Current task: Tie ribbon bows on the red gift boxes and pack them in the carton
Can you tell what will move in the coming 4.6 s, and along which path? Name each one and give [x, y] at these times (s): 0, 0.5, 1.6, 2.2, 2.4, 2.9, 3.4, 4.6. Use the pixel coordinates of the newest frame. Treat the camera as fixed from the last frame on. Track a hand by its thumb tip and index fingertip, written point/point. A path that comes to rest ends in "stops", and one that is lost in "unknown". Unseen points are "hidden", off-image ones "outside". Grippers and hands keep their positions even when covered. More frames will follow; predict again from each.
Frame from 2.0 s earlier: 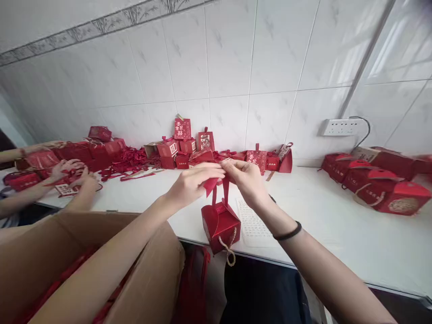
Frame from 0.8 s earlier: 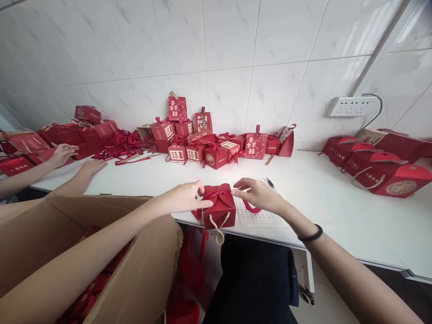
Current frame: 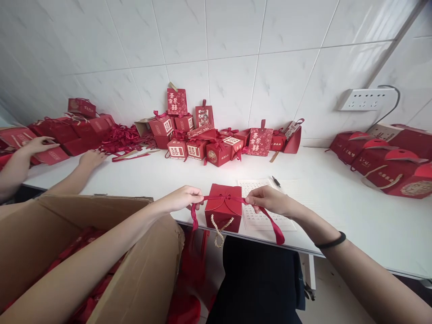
left hand: [207, 200]/[199, 205] [204, 208]/[202, 207] [216, 192]/[214, 199] [222, 185]/[219, 188] [218, 191]/[220, 193] [219, 201]/[221, 200] [224, 192]/[222, 194] [229, 194]/[222, 190]
right hand: [243, 201]/[257, 211] [243, 196]/[246, 204] [224, 196]/[225, 186] [224, 199]/[228, 193] [223, 196]/[232, 193] [227, 194]/[229, 194] [229, 194]/[229, 195] [231, 199]/[227, 199]

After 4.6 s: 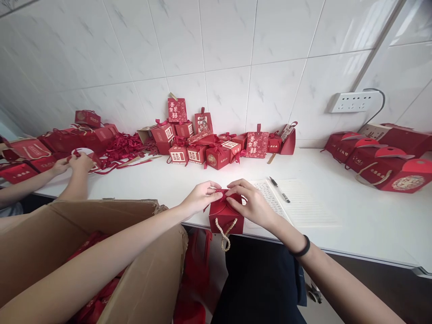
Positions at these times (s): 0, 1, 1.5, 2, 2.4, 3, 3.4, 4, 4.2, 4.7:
left hand: [227, 193]/[222, 190] [214, 194]/[215, 195] [213, 209]/[215, 212] [222, 208]/[216, 212] [222, 207]/[224, 201] [223, 201]/[222, 202] [221, 199]/[216, 206] [217, 200]/[212, 205] [218, 202]/[212, 206] [227, 191]/[230, 190]
right hand: [229, 197]/[226, 197] [240, 194]/[234, 201] [248, 203]/[237, 208] [216, 193]/[219, 195] [221, 188]/[218, 194] [234, 206]/[235, 204] [240, 201]/[235, 204] unknown

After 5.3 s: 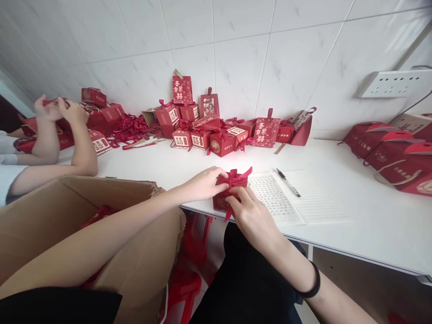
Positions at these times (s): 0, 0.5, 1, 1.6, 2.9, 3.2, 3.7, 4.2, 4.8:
red gift box with ribbon and gold rope handle: [229, 192] [228, 190] [231, 187] [235, 188] [232, 185] [233, 185] stops
left hand: [228, 184]/[228, 181] [217, 174]/[225, 180] [233, 180]/[230, 180] [234, 179]/[233, 178] [228, 170]/[227, 171] [225, 170]/[220, 176] [226, 176]/[225, 180] [231, 169]/[225, 174] [230, 176]/[228, 176]
right hand: [238, 206]/[225, 202] [242, 198]/[235, 195] [227, 201]/[223, 202] [253, 186]/[254, 178] [265, 163]/[266, 179] [237, 160]/[248, 174] [241, 167]/[249, 179] stops

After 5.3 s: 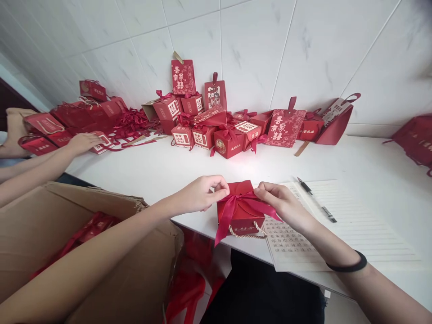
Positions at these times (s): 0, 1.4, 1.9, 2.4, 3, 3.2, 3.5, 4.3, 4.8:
left hand: [229, 193]/[226, 198] [237, 186]/[236, 188] [237, 210]/[235, 208] [236, 200]/[230, 201] [232, 191]/[228, 194] stops
right hand: [252, 187]/[263, 202] [255, 208]/[248, 213] unknown

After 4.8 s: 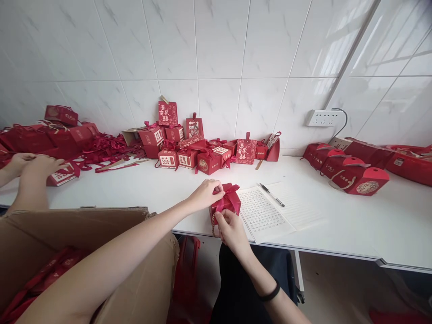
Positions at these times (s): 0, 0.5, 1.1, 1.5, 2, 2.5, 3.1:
red gift box with ribbon and gold rope handle: [225, 203] [224, 201] [228, 199] [229, 199] [273, 191] [304, 221] [317, 231]
left hand: [223, 192]/[221, 195] [213, 175]/[210, 180] [219, 185]/[216, 195] [220, 184]/[215, 191] [255, 208]/[271, 209] [313, 266]/[325, 296] [257, 202]/[259, 192]
right hand: [214, 210]/[220, 222] [247, 178]/[250, 196] [239, 185]/[241, 197] [231, 213]/[232, 181] [249, 213]/[296, 182] [276, 236]/[357, 215] [276, 244]/[365, 219]

